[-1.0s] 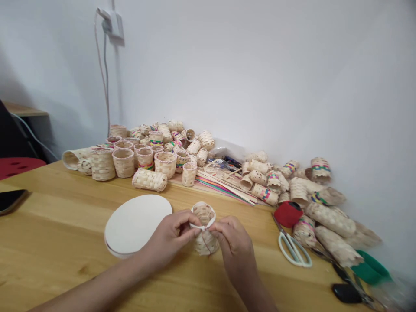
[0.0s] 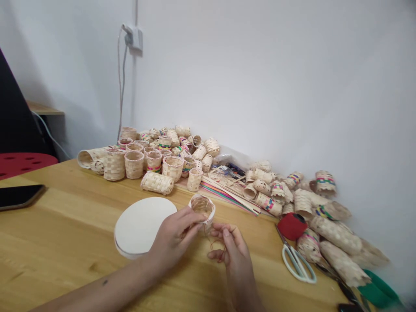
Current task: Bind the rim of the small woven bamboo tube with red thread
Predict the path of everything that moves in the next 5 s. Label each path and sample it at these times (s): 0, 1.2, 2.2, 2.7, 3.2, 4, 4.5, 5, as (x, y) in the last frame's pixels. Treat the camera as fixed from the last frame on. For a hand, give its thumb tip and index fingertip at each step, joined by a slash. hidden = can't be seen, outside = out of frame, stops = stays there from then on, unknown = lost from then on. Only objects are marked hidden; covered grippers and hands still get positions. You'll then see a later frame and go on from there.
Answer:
small woven bamboo tube with white rim: (202, 215) (203, 219) (214, 240) (216, 239) (216, 240) (213, 252) stops
length of red thread: (212, 241) (198, 246) (235, 247) (225, 246) (223, 247) (230, 260) (232, 265) (224, 256)
left hand: (200, 223)/(207, 224) (201, 229)/(210, 230) (211, 248)/(216, 257) (211, 253)/(214, 261) (211, 255)/(215, 262) (214, 256)/(215, 265) (213, 252)/(213, 260) (213, 254)/(217, 261)
right hand: (223, 226)/(216, 228) (204, 257)/(195, 261) (235, 228)/(229, 232) (233, 244)/(221, 250) (230, 245)/(220, 253) (216, 244)/(218, 261) (213, 248)/(215, 263) (223, 242)/(216, 243)

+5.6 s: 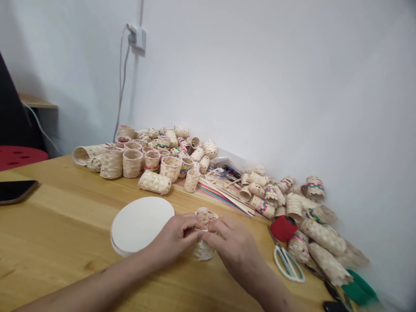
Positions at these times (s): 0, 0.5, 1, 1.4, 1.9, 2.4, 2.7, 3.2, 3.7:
small woven bamboo tube with white rim: (205, 234) (199, 220) (199, 214) (203, 214) (202, 216) (201, 215) (199, 215) (199, 213) (204, 221)
length of red thread: (208, 225) (207, 237) (205, 250) (202, 240) (204, 236) (200, 236) (194, 242) (203, 237) (210, 246)
left hand: (202, 232)/(204, 239) (198, 223)/(199, 231) (198, 219)/(200, 223) (202, 230)/(206, 232) (200, 226)/(206, 220) (199, 224)/(204, 227) (196, 219)/(201, 221) (195, 216)/(199, 218) (201, 229)/(204, 235)

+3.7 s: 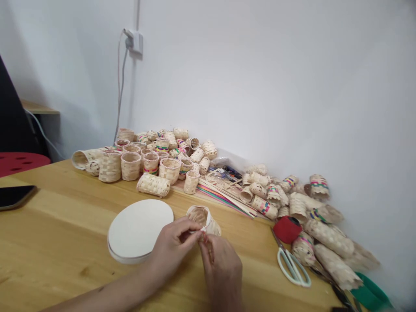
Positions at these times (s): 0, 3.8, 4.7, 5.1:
small woven bamboo tube with white rim: (203, 224) (205, 237) (204, 236) (201, 235)
length of red thread: (209, 250) hidden (219, 239) (219, 250)

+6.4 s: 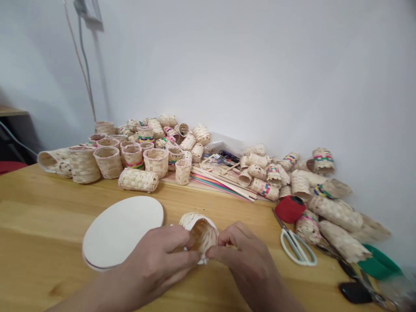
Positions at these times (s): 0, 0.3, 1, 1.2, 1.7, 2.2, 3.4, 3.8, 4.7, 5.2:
small woven bamboo tube with white rim: (200, 237) (200, 238) (200, 250) (197, 251) (194, 247) (192, 220) (182, 206) (174, 202) (185, 244) (164, 200)
length of red thread: (213, 249) (213, 254) (212, 267) (205, 266) (215, 259) (205, 251) (202, 222) (195, 241) (176, 271) (189, 263)
left hand: (193, 258)/(192, 267) (194, 257)/(195, 266) (195, 265)/(198, 273) (193, 264)/(197, 272) (193, 254)/(197, 260) (188, 236)/(191, 243) (178, 227)/(185, 228) (174, 211)/(177, 218) (187, 232)/(186, 238) (166, 200)/(167, 207)
right hand: (217, 249)/(208, 257) (220, 247)/(208, 256) (207, 248)/(204, 267) (205, 247)/(203, 266) (206, 240)/(196, 254) (213, 221)/(198, 214) (185, 243)/(191, 217) (205, 278)/(197, 275) (185, 252)/(177, 249) unknown

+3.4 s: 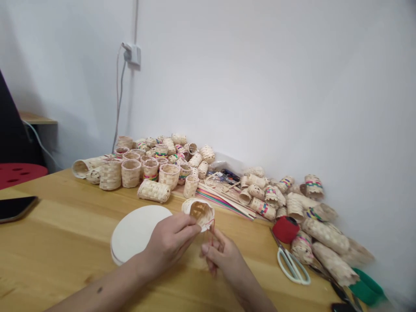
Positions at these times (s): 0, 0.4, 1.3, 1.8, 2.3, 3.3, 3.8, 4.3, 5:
small woven bamboo tube with white rim: (199, 214) (191, 211) (202, 244) (182, 209) (200, 215) (206, 238) (206, 244) stops
length of red thread: (211, 231) (208, 245) (199, 261) (206, 259) (212, 257) (206, 258) (204, 250) (204, 253) (204, 254)
left hand: (196, 231)/(201, 233) (192, 218)/(193, 224) (203, 236)/(201, 241) (184, 209)/(184, 215) (199, 231)/(201, 235) (206, 241)/(207, 245) (203, 232)/(204, 235) (204, 235)/(204, 242) (204, 236)/(204, 244)
right hand: (199, 245)/(201, 226) (217, 273)/(208, 275) (207, 246)/(198, 246) unknown

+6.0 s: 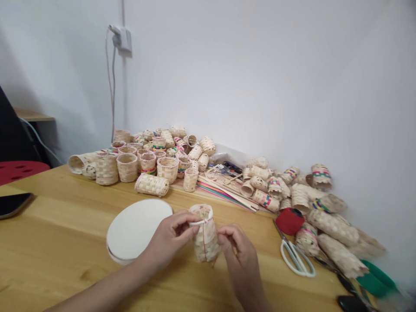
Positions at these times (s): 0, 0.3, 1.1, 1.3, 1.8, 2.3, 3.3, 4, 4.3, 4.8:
small woven bamboo tube with white rim: (204, 233) (201, 214) (198, 219) (201, 221) (205, 246) (205, 245) (204, 247) (201, 235) (190, 212) (194, 207)
length of red thread: (205, 243) (214, 228) (203, 245) (214, 266) (217, 249) (215, 252) (223, 256) (204, 225) (199, 214) (205, 248)
left hand: (198, 227)/(203, 225) (196, 229)/(203, 232) (197, 230)/(203, 234) (200, 234)/(204, 241) (203, 253)/(206, 258) (205, 253)/(208, 260) (204, 248)/(205, 259) (200, 230)/(200, 239) (190, 216)/(191, 223) (192, 222)/(199, 221)
right hand: (221, 234)/(216, 236) (221, 228)/(216, 232) (207, 261)/(200, 263) (220, 246)/(210, 244) (221, 239)/(215, 243) (227, 240)/(213, 249) (211, 242)/(207, 255) (212, 233)/(203, 233) (181, 269)/(172, 270) (214, 233)/(214, 231)

